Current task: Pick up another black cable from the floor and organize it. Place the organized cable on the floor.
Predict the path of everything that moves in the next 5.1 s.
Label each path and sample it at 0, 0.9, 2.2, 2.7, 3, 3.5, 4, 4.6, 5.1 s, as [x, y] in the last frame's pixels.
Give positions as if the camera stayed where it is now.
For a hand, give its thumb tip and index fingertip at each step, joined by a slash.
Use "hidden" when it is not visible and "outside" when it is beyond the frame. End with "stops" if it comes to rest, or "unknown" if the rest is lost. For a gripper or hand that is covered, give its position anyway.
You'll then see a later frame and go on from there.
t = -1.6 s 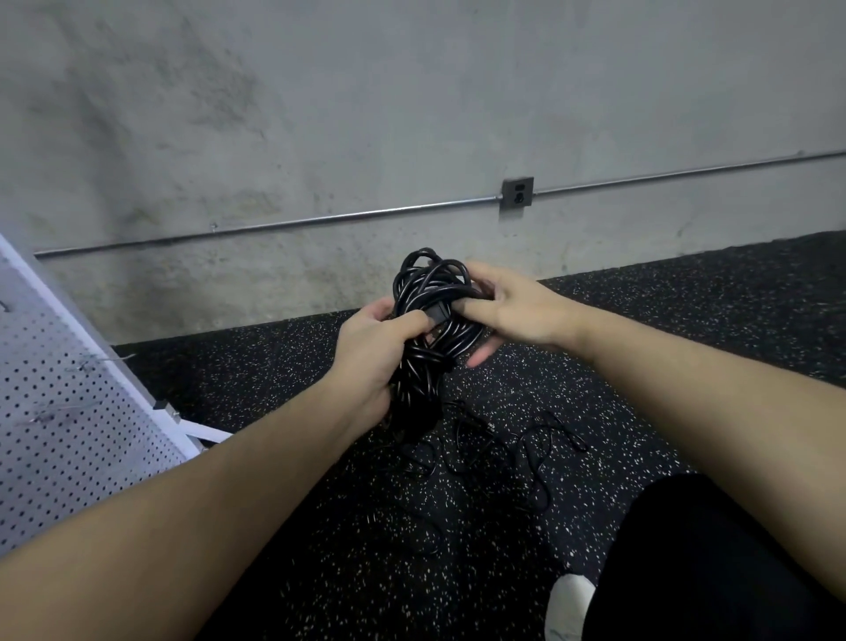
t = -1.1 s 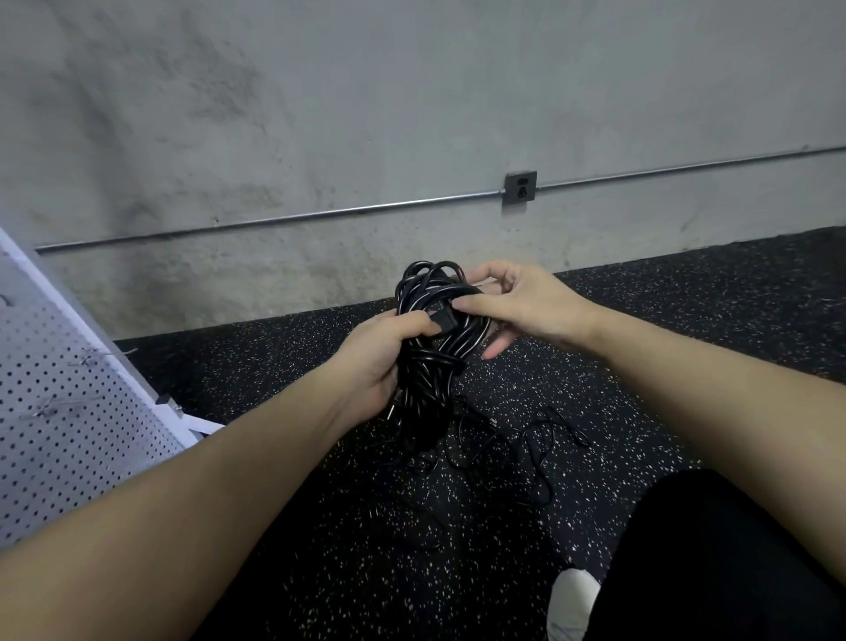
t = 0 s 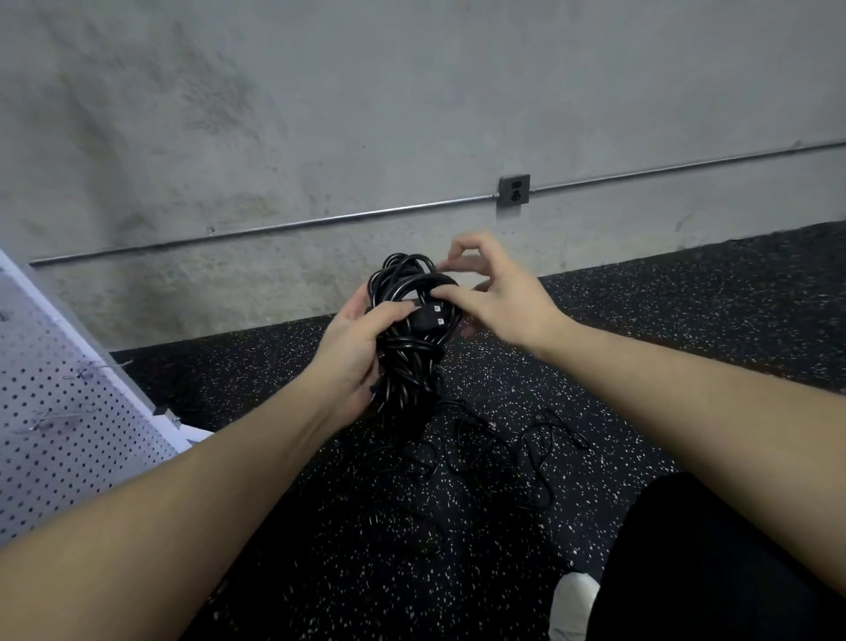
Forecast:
thick bundled black power cable: [411, 337] [387, 339] [372, 368] [296, 387] [262, 443] [311, 470] [314, 529] stops
black power cord with plug: hidden hidden hidden hidden [385, 508] [385, 508] [385, 508] [374, 493] [355, 472]
left hand: [417, 308]/[415, 281] [394, 312]/[403, 304] [385, 317]/[383, 331] [309, 347]/[303, 346] [283, 421]/[277, 415] [318, 449]/[309, 451] [329, 502]/[322, 472] [342, 492]/[348, 480] [342, 449]/[345, 461]
right hand: [435, 288]/[446, 260] [410, 330]/[404, 308] [396, 352]/[407, 347] [312, 395]/[324, 370] [313, 410]/[317, 395] [350, 482]/[350, 484] [404, 502]/[400, 514] [395, 493]/[381, 498] [359, 481]/[357, 471]

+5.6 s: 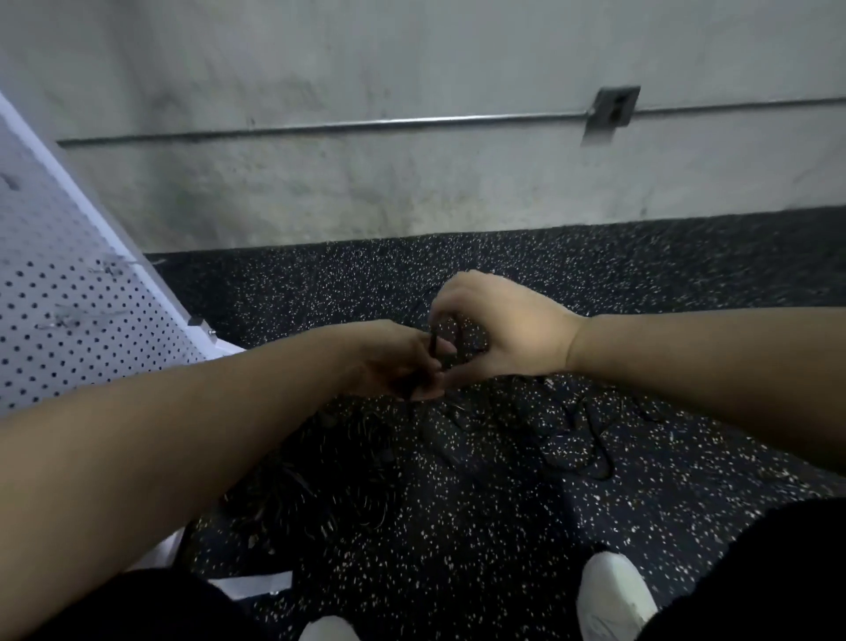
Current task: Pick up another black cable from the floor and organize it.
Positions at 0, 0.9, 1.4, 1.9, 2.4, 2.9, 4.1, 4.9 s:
black power cord with plug: [434, 363] [532, 271] [552, 277] [571, 268] [508, 216] [406, 255] [526, 266] [509, 262]
left hand: [435, 373]/[456, 366] [505, 229]/[519, 259] [564, 254]/[574, 297] [555, 278]/[544, 318] [498, 209]/[517, 238] [404, 228]/[419, 249] [545, 330]/[499, 316] [520, 273]/[512, 313]
right hand: [437, 378]/[422, 316] [567, 140]/[560, 175] [583, 165]/[529, 188] [645, 143]/[564, 197] [509, 347]/[544, 370] [556, 302]/[598, 335] [588, 204]/[599, 242] [575, 201]/[565, 236]

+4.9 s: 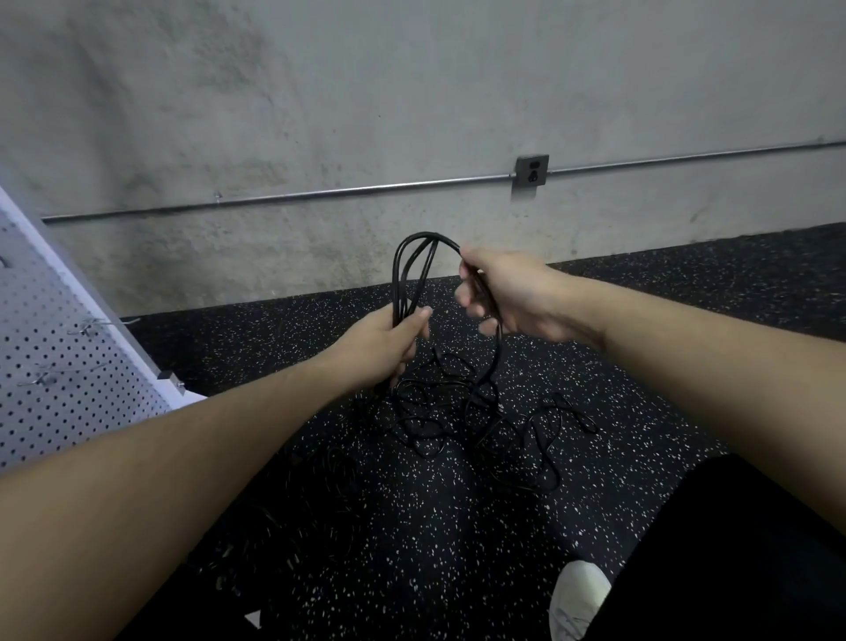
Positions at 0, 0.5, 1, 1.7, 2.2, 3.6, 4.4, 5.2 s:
black power cord with plug: [412, 297] [423, 293] [433, 283] [456, 283] [400, 255] [422, 282] [408, 262] [410, 291]
left hand: [428, 306]/[427, 337] [439, 306]/[439, 329] [454, 290]/[463, 328] [482, 307]/[473, 331] [425, 256]/[427, 292] [427, 296]/[425, 293] [410, 299]/[407, 299] [421, 295]/[405, 334]
right hand: [462, 251]/[457, 276] [454, 231]/[447, 260] [454, 203]/[426, 232] [477, 216]/[465, 235] [418, 384]/[421, 393] [453, 255]/[443, 278] [427, 266]/[439, 298] [445, 219]/[446, 236]

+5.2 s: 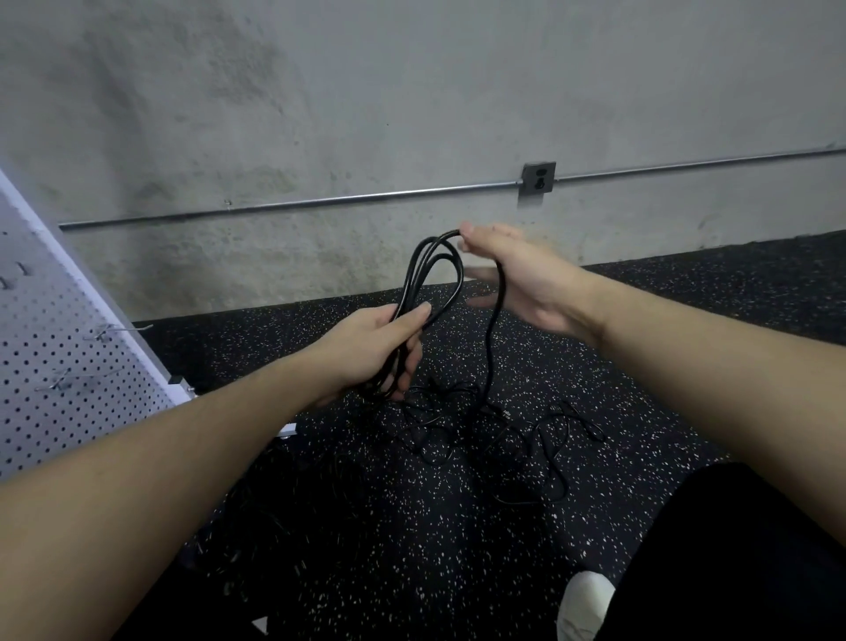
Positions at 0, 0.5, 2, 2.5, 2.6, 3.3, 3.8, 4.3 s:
black power cord with plug: [420, 301] [438, 297] [354, 261] [334, 284] [357, 284] [431, 315] [421, 315] [434, 296]
left hand: [431, 305]/[415, 343] [461, 302]/[464, 316] [341, 233]/[385, 241] [355, 261]/[365, 307] [384, 262]/[380, 317] [439, 318]/[420, 363] [441, 333]/[430, 345] [456, 309]/[451, 345]
right hand: [455, 230]/[455, 247] [453, 208]/[478, 213] [409, 383]/[443, 392] [438, 318]/[446, 333] [432, 307]/[456, 324] [459, 278]/[449, 293] [479, 249]/[473, 269] [479, 234]/[474, 246]

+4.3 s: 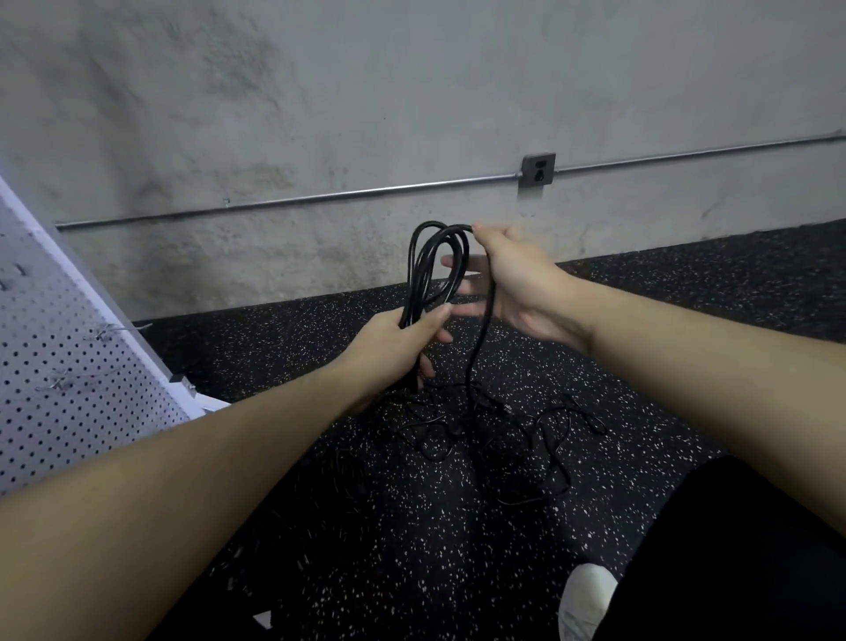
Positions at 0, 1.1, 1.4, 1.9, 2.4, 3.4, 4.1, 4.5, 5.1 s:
black power cord with plug: [430, 291] [377, 248] [358, 256] [374, 286] [384, 297] [445, 369] [459, 273] [420, 269] [440, 315]
left hand: [451, 303]/[447, 340] [418, 263]/[388, 276] [398, 260]/[376, 273] [397, 306]/[391, 313] [393, 328]/[390, 330] [435, 401]/[415, 418] [476, 321]/[435, 280] [420, 269]/[394, 259] [412, 278]/[388, 330]
right hand: [474, 227]/[469, 239] [438, 354]/[484, 370] [462, 336]/[490, 352] [466, 325]/[476, 345] [473, 307]/[471, 327] [443, 302]/[457, 298] [454, 292]/[467, 315] [433, 328]/[452, 347] [423, 278]/[424, 282]

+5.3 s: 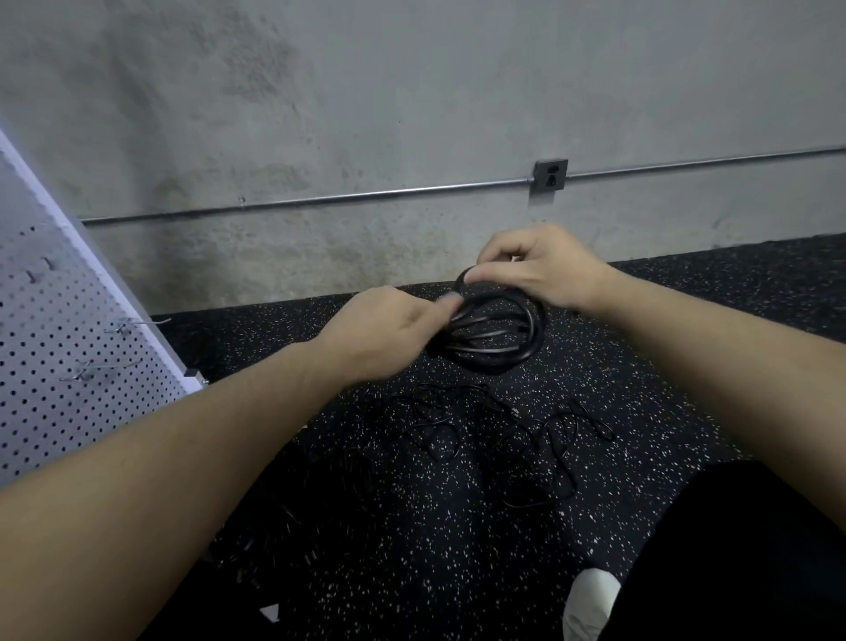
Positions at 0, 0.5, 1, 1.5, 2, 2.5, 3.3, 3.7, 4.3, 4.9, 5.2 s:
black power cord with plug: [482, 328] [464, 263] [395, 267] [420, 299] [432, 265] [453, 277] [416, 267] [401, 283] [437, 274] [448, 271] [441, 279]
left hand: [462, 294]/[424, 350] [479, 294]/[450, 296] [410, 268]/[400, 280] [422, 305]/[419, 321] [431, 271]/[434, 284] [440, 280]/[446, 295] [407, 268]/[412, 272] [398, 282]/[394, 288] [431, 283]/[432, 277] [459, 286]/[447, 275] [440, 284]/[435, 279]
right hand: [461, 277]/[471, 280] [449, 321]/[470, 358] [436, 328]/[420, 318] [440, 272]/[431, 265] [488, 204]/[479, 237] [463, 273]/[459, 273] [458, 236]/[461, 272] [426, 282]/[427, 265] [435, 269]/[429, 294] [479, 239]/[445, 246] [474, 244]/[450, 262]

